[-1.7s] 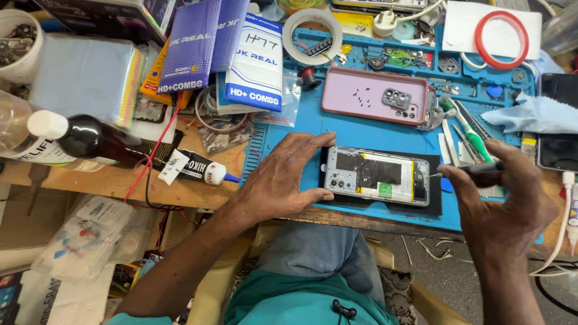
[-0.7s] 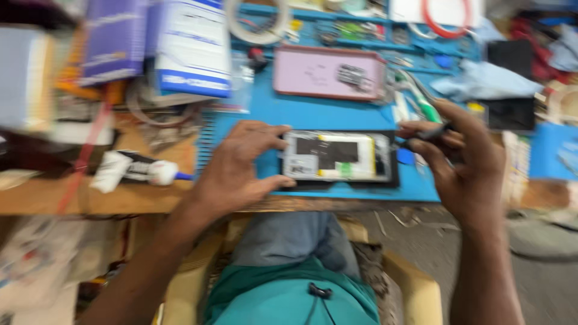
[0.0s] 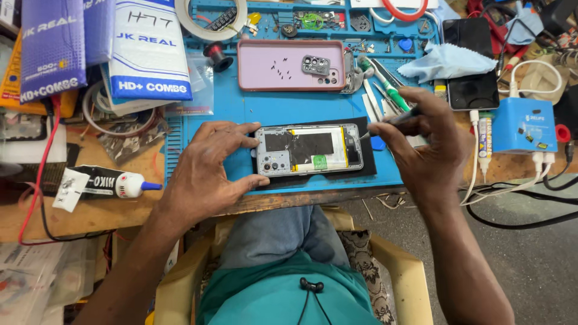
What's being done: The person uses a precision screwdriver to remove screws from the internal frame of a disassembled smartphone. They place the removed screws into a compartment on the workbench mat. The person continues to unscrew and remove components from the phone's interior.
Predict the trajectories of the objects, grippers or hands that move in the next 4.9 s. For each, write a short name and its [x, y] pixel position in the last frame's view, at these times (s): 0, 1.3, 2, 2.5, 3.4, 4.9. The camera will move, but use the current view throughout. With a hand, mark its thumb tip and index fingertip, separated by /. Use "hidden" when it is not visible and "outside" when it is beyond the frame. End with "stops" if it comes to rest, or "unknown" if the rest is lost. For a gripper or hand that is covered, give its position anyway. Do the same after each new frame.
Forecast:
black and silver precision screwdriver: [396, 120] [505, 172] [391, 90] [361, 84] [417, 109] [379, 99]
left hand: [264, 184]/[255, 144] [255, 185]/[249, 131] [324, 117]/[325, 105] [284, 94]/[299, 94] [270, 152]/[266, 109] [309, 178]/[324, 133]
right hand: [375, 128]/[402, 91] [505, 167]/[562, 172] [385, 90]/[432, 62] [354, 81]/[391, 47] [415, 103]/[462, 81] [361, 112]/[384, 73]

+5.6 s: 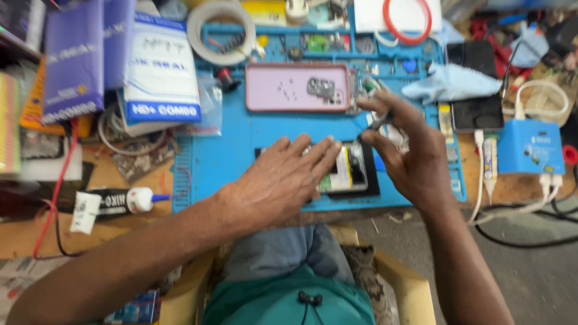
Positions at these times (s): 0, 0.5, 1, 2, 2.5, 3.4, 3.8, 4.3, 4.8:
black and silver precision screwdriver: [379, 122] [383, 120] [385, 124] [336, 97] [347, 100] [413, 132] [416, 136] stops
left hand: [313, 198]/[334, 148] [313, 197]/[335, 152] [313, 199]/[336, 154] [248, 181]/[237, 152] [262, 183]/[250, 147] [273, 206]/[260, 143] [273, 206]/[259, 142] unknown
right hand: [366, 132]/[387, 92] [362, 133]/[385, 90] [359, 137]/[383, 96] [329, 103]/[355, 59] [341, 102]/[374, 64] [404, 127]/[449, 103] [407, 130]/[451, 111] [407, 133]/[453, 116] [406, 135]/[452, 118]

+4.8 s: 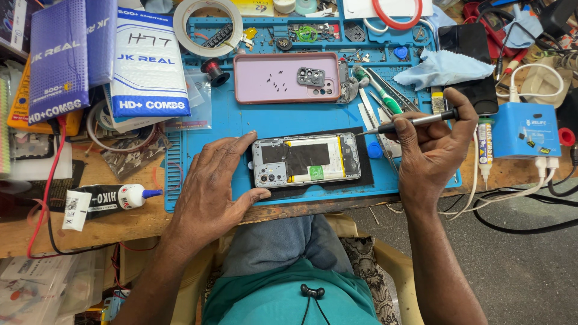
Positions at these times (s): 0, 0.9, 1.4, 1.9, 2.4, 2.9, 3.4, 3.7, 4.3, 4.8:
black and silver precision screwdriver: [409, 123] [384, 116] [379, 109] [379, 113] [392, 110] [291, 78] [296, 93] [306, 106] [305, 106] [280, 117]
left hand: [268, 199]/[250, 134] [267, 193]/[249, 132] [267, 193]/[250, 132] [266, 193]/[249, 134] [269, 188]/[252, 134] [269, 190]/[251, 143] [270, 191]/[248, 146] [270, 190]/[247, 142] stops
right hand: [398, 120]/[444, 101] [359, 122]/[385, 80] [364, 116]/[389, 73] [364, 119]/[392, 79] [368, 118]/[393, 79] [286, 85]/[303, 44] [288, 99]/[309, 57] [300, 111]/[322, 70] [301, 110]/[323, 71] [275, 126]/[276, 87]

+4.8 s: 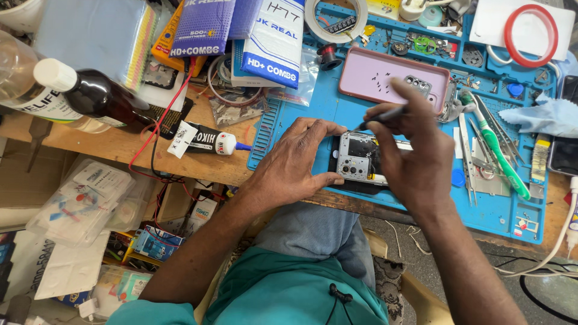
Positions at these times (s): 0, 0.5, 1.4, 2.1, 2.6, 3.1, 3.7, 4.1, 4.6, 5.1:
black and silver precision screwdriver: [383, 117] [362, 113] [362, 102] [371, 100] [375, 103] [540, 158] outside outside outside [495, 144]
left hand: [340, 184]/[338, 132] [339, 183]/[338, 130] [339, 180]/[337, 124] [339, 180]/[337, 129] [339, 179]/[338, 128] [335, 179]/[342, 130] [319, 179]/[332, 132] [319, 180]/[331, 132] [343, 179]/[354, 159] [416, 157]/[423, 139]
right hand: [371, 124]/[395, 87] [350, 120]/[356, 78] [346, 117]/[357, 69] [350, 115]/[359, 69] [352, 115]/[368, 67] [519, 154]/[549, 148] outside [577, 270]/outside outside [497, 138]/[569, 125]

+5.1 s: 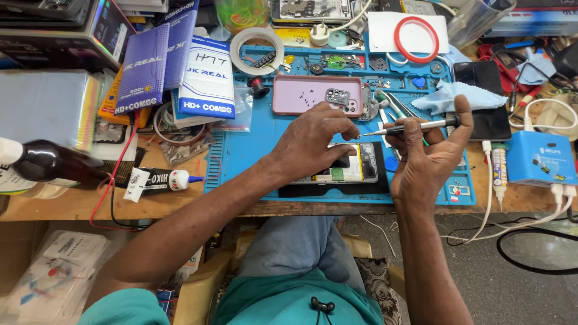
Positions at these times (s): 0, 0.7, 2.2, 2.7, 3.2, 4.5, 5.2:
black and silver precision screwdriver: [412, 127] [351, 124] [305, 123] [306, 123] [313, 121] [371, 113] [360, 130]
left hand: [352, 152]/[353, 136] [291, 130]/[298, 124] [293, 169]/[289, 148] [307, 210]/[308, 172] [305, 208]/[308, 171] [306, 123]/[305, 126] [287, 139]/[289, 134]
right hand: [409, 122]/[460, 100] [341, 124]/[377, 95] [295, 134]/[292, 91] [300, 138]/[296, 99] [294, 132]/[295, 92] [346, 113]/[342, 104] [337, 129]/[336, 121]

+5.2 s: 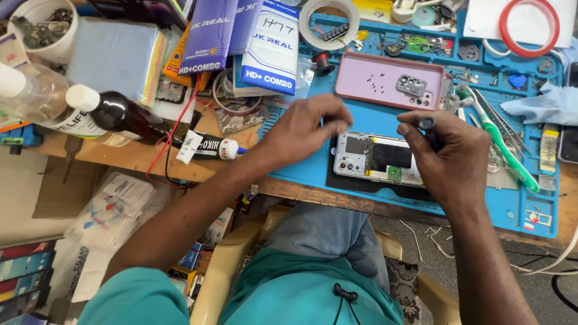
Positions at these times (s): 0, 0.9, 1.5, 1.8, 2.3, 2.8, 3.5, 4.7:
black and silver precision screwdriver: [431, 132] [396, 144] [389, 142] [395, 142] [384, 147] [398, 159] [408, 157] [414, 152]
left hand: [343, 127]/[346, 121] [351, 119]/[355, 128] [359, 124]/[361, 137] [356, 128]/[362, 139] [361, 142]/[354, 146] [347, 130]/[354, 141] [338, 126]/[347, 139] [347, 128]/[351, 140]
right hand: [403, 126]/[404, 116] [367, 132]/[370, 123] [368, 138]/[374, 130] [368, 138]/[370, 134] [368, 150]/[377, 143] [372, 166]/[374, 191] [393, 158]/[442, 144] [391, 153]/[459, 135]

